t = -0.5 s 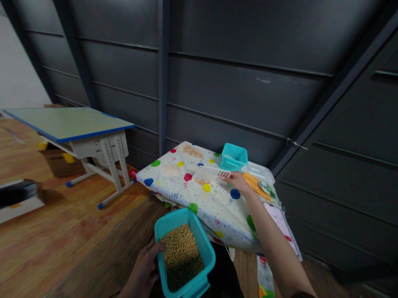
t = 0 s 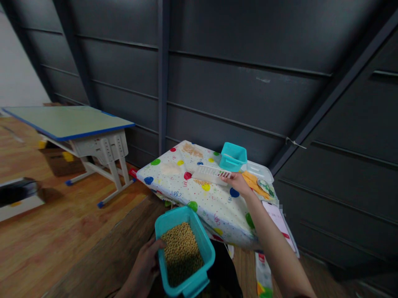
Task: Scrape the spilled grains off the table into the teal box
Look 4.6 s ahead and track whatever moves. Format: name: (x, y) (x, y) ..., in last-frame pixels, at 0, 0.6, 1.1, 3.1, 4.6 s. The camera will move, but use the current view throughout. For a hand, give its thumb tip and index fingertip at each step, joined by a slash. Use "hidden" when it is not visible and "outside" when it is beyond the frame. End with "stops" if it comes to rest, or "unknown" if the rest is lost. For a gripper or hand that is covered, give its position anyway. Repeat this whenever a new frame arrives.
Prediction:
white slotted plastic tray: (212, 174) (214, 175) (216, 177) (213, 182) (231, 210)
small pile of spilled soybeans: (200, 181) (200, 181) (200, 181) (202, 188) (198, 194)
right hand: (219, 177)/(220, 180) (222, 179)/(223, 181) (225, 181)/(228, 186) (220, 187)/(227, 196) (236, 217)/(239, 230)

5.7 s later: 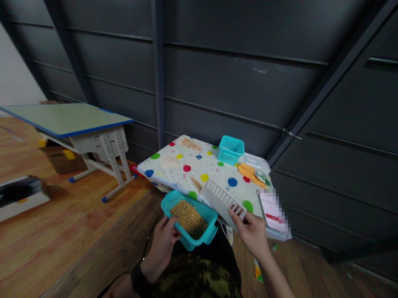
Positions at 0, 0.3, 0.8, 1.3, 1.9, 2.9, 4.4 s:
teal box of soybeans: (190, 219) (189, 218) (189, 218) (186, 217) (186, 216) (184, 215) (180, 214)
white slotted plastic tray: (223, 202) (222, 198) (216, 201) (217, 196) (217, 190) (212, 187) (200, 189)
small pile of spilled soybeans: (197, 183) (197, 183) (197, 183) (197, 183) (197, 183) (197, 183) (183, 184)
left hand: (182, 217)/(178, 216) (181, 217)/(176, 218) (181, 216)/(175, 218) (178, 215)/(173, 217) (178, 214)/(172, 217) (176, 214)/(171, 214) (171, 211)/(169, 210)
right hand: (232, 208)/(232, 219) (228, 205)/(229, 217) (225, 209)/(228, 222) (224, 203)/(228, 217) (223, 198)/(226, 210) (220, 194)/(221, 206) (208, 198)/(207, 205)

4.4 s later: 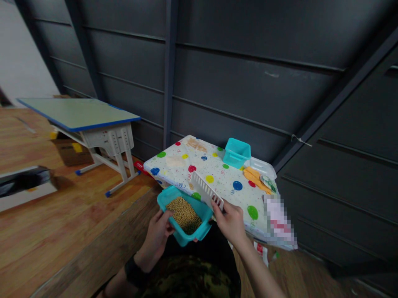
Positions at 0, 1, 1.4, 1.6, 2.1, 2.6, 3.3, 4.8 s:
teal box of soybeans: (185, 214) (184, 214) (183, 214) (181, 213) (181, 212) (180, 213) hidden (176, 217)
white slotted plastic tray: (206, 191) (206, 195) (203, 183) (201, 188) (210, 179) (198, 193) (218, 159) (206, 151)
right hand: (214, 201)/(212, 207) (213, 204)/(214, 217) (210, 191)/(208, 200) (208, 197)/(208, 207) (217, 185)/(215, 193) (207, 203)/(202, 203) (223, 166)/(222, 169) (211, 158)/(211, 162)

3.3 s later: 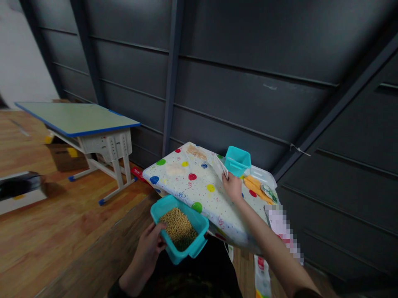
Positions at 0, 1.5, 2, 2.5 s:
white slotted plastic tray: (219, 167) (207, 159) (193, 157) (192, 158)
right hand: (224, 175)/(223, 178) (211, 166)/(211, 170) (199, 165)/(198, 168) (198, 167)/(198, 172)

